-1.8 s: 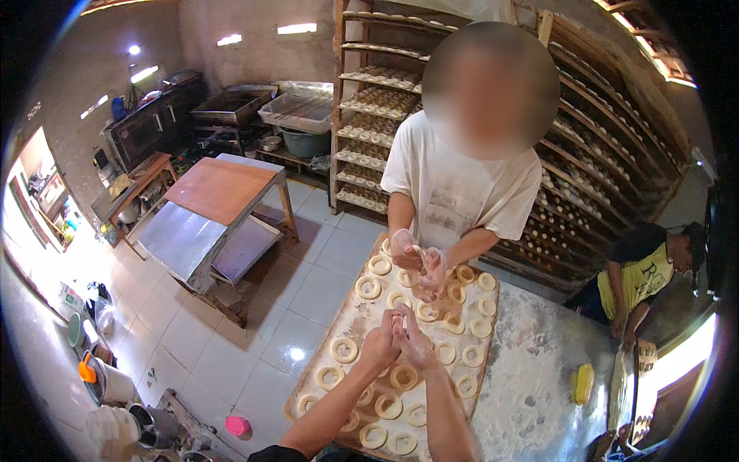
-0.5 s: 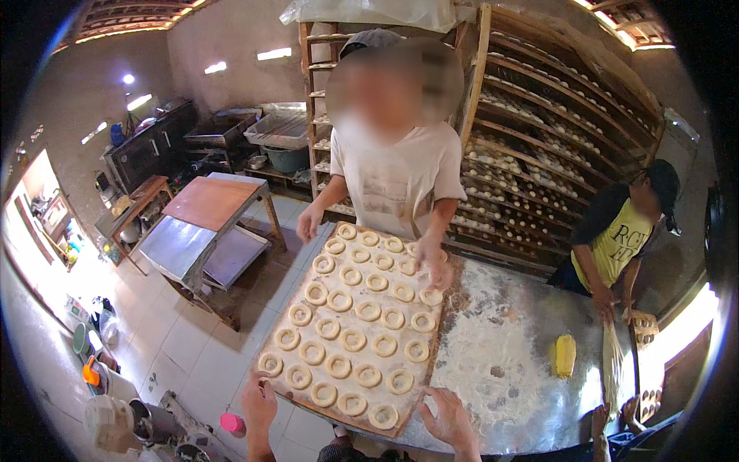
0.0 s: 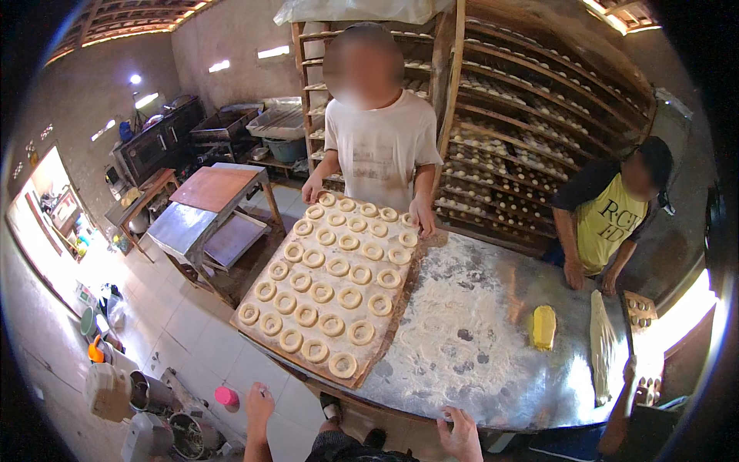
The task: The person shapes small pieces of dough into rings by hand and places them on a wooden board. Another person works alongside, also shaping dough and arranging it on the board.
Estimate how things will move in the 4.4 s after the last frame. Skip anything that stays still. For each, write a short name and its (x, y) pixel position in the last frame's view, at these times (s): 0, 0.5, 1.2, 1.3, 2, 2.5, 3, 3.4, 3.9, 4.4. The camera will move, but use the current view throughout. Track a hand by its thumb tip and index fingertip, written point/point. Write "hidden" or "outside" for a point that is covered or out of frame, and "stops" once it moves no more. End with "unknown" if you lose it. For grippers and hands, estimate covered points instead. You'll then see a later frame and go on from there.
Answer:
dough piece: hidden hidden (352, 366) (394, 354) (428, 331) (415, 327) (431, 354) (404, 360) (360, 354) (349, 359)
dough piece: hidden hidden (328, 357) (354, 351) hidden hidden (425, 334) stops
left hand: (265, 392)/(264, 388) (298, 426)/(296, 425) (333, 356)/(331, 349) (357, 353)/(354, 345) (425, 341)/(427, 337) (410, 334)/(413, 313) (412, 344)/(412, 344) (391, 348)/(390, 343) (359, 338)/(354, 334) (347, 370)/(341, 345)
right hand: (440, 423)/(443, 410) (464, 411)/(465, 408) (352, 370)/(360, 357) (397, 359)/(407, 348) (428, 346)/(445, 335) (441, 328)/(433, 319) (434, 335)/(426, 327) (409, 352)/(406, 331) (379, 346)/(385, 344) (359, 371)/(385, 353)

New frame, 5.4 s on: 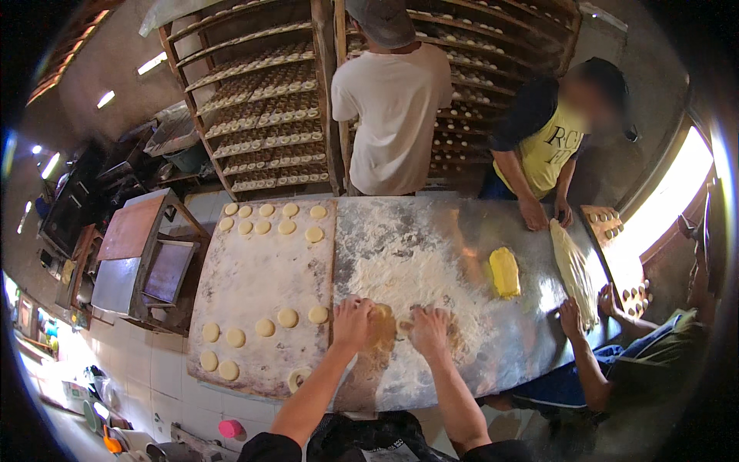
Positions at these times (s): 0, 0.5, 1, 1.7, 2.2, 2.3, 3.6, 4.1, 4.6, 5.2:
dough piece: (406, 327) (398, 331) (348, 340) (309, 347) (310, 340) (316, 347) (308, 347) stops
dough piece: (369, 325) hidden hidden (308, 326) stops
dough piece: (318, 314) (318, 314) (318, 314) (318, 314) (318, 314) (318, 314) (382, 317) (401, 314) (372, 323) (331, 342)
dough piece: (288, 318) (288, 318) (288, 318) (288, 318) (288, 318) (288, 318) (351, 316) hidden hidden hidden
left hand: (372, 310)/(365, 301) (396, 339)/(386, 332) (337, 345)/(331, 323) (297, 329)/(298, 324) (311, 328)/(309, 322) (307, 327)/(307, 323) (349, 318)/(347, 301) (392, 319)/(388, 316) (367, 330)/(365, 312) (327, 335)/(324, 321)
right hand: (413, 322)/(419, 310) (395, 333)/(405, 313) (371, 318)/(354, 308) (327, 335)/(317, 314) (315, 339)/(319, 317) (338, 334)/(322, 315) (386, 322)/(393, 303) (402, 314)/(410, 297) (370, 325)/(373, 296) (336, 326)/(336, 306)

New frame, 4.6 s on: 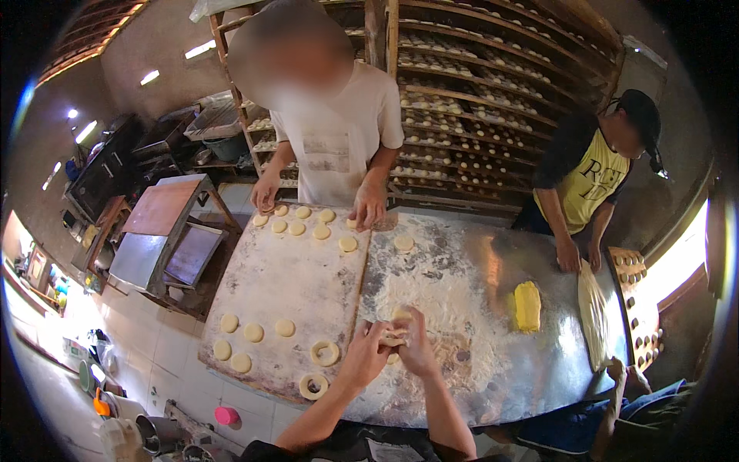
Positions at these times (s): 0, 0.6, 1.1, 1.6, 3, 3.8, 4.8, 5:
dough piece: (393, 340) (352, 352) (330, 337) (342, 322) (333, 322) stops
dough piece: (284, 328) (284, 328) (284, 328) (284, 328) (311, 331) (407, 348) (302, 353) (286, 349)
dough piece: (253, 333) (253, 333) (253, 333) (253, 333) (296, 332) hidden (379, 373) (379, 373)
left hand: (387, 345)/(388, 328) (348, 345)/(346, 331) (326, 331)/(329, 326) (337, 310)/(338, 307) (302, 339)/(297, 327) (406, 357)/(401, 351) (314, 351)/(315, 347) (301, 349)/(302, 347)
right hand: (390, 341)/(398, 313) (359, 338)/(360, 318) (355, 329)/(351, 311) (342, 312)/(347, 297) (314, 340)/(322, 324) (408, 356)/(417, 339) (314, 341)/(313, 320) (303, 346)/(301, 324)

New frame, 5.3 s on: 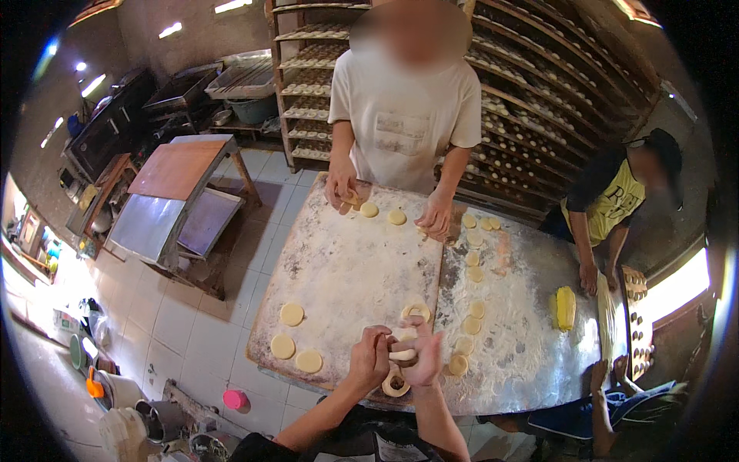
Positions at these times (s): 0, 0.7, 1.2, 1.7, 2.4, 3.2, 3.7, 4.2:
dough piece: (463, 345) (463, 345) (463, 345) (463, 345) (462, 345) (487, 359) (497, 365) (482, 366)
dough piece: (402, 353) (396, 342) (375, 339) stops
left hand: (384, 337)/(384, 329) (382, 323)/(380, 312) (367, 322)/(350, 298) (380, 336)/(383, 312) (391, 320)/(406, 311) (484, 364)/(478, 355) (492, 366)/(494, 341) (458, 347)/(457, 345)
right hand: (415, 333)/(398, 314) (417, 324)/(398, 305) (395, 328)/(421, 303) (415, 338)/(425, 317) (442, 346)/(452, 333) (479, 357)/(489, 339) (511, 346)/(491, 336) (513, 343)/(475, 324)

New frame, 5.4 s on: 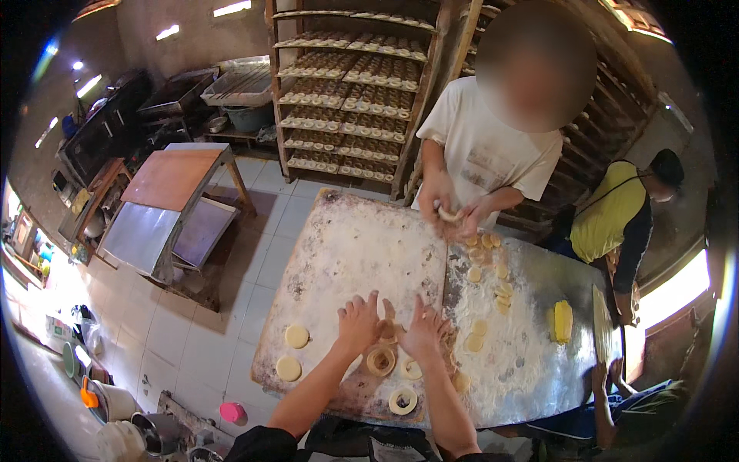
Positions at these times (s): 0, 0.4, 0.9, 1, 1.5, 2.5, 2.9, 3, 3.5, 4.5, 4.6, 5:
dough piece: (461, 382) (461, 382) (467, 377) (474, 382) (490, 383) (435, 400) (394, 396) (396, 398) (378, 387) (373, 390) stops
dough piece: (314, 379) (314, 379) (314, 379) (314, 379) (314, 379) (314, 379) (314, 379) (314, 379) (314, 379) (302, 378) (335, 392) (493, 381)
dough piece: (289, 368) (289, 368) (289, 368) (289, 368) (289, 368) (289, 368) (289, 368) (289, 368) (289, 368) (285, 360) (288, 363) (465, 377)
left hand: (384, 313)/(372, 288) (394, 346)/(393, 326) (467, 382)/(459, 376) (474, 387)/(467, 379) (484, 381)/(485, 366) (425, 387)/(421, 377) (384, 379)/(378, 366) (383, 380)/(376, 367) (369, 380)/(352, 352) (286, 364)/(280, 360) (286, 361)/(282, 359) (456, 367)/(454, 363)
right hand: (397, 323)/(422, 293) (464, 373)/(472, 365) (468, 384)/(478, 376) (473, 386)/(484, 372) (503, 378)/(492, 359) (438, 389)/(433, 363) (398, 395)/(395, 361) (407, 387)/(393, 357) (388, 383)/(401, 359) (309, 392)/(308, 372) (339, 393)/(340, 369) (491, 381)/(497, 373)

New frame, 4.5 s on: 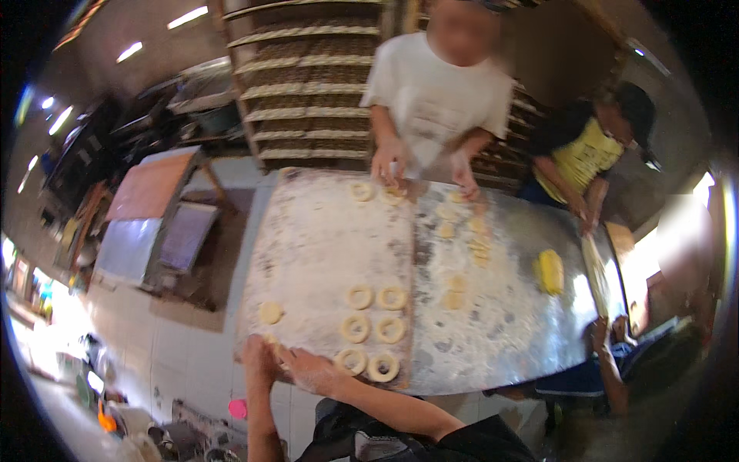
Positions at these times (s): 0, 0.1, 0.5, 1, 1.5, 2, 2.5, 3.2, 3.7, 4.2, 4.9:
dough piece: (281, 357) (312, 367) (484, 343) (501, 335) (474, 335) (442, 363) (346, 364) (317, 363) (305, 354) (314, 358) (325, 363)
dough piece: (267, 343) (269, 345) (448, 340) (461, 334) (461, 334) (461, 334) (461, 334) (461, 334) (461, 334) (461, 334) (469, 338)
left hand: (269, 348)/(263, 344) (268, 344)/(263, 342) (438, 331)/(436, 327) (492, 346)/(482, 338) (460, 341)/(461, 329) (423, 353)/(415, 342) (345, 355)/(345, 351) (316, 345)/(315, 342) (310, 355)/(288, 338) (311, 353)/(293, 337) (470, 347)/(462, 340)
right hand: (291, 372)/(289, 352) (320, 368)/(319, 345) (482, 343)/(487, 334) (490, 343)/(495, 330) (465, 341)/(463, 314) (434, 345)/(420, 316) (353, 359)/(352, 337) (326, 347)/(322, 325) (324, 351)/(327, 317) (399, 347)/(405, 329) (474, 345)/(480, 325)

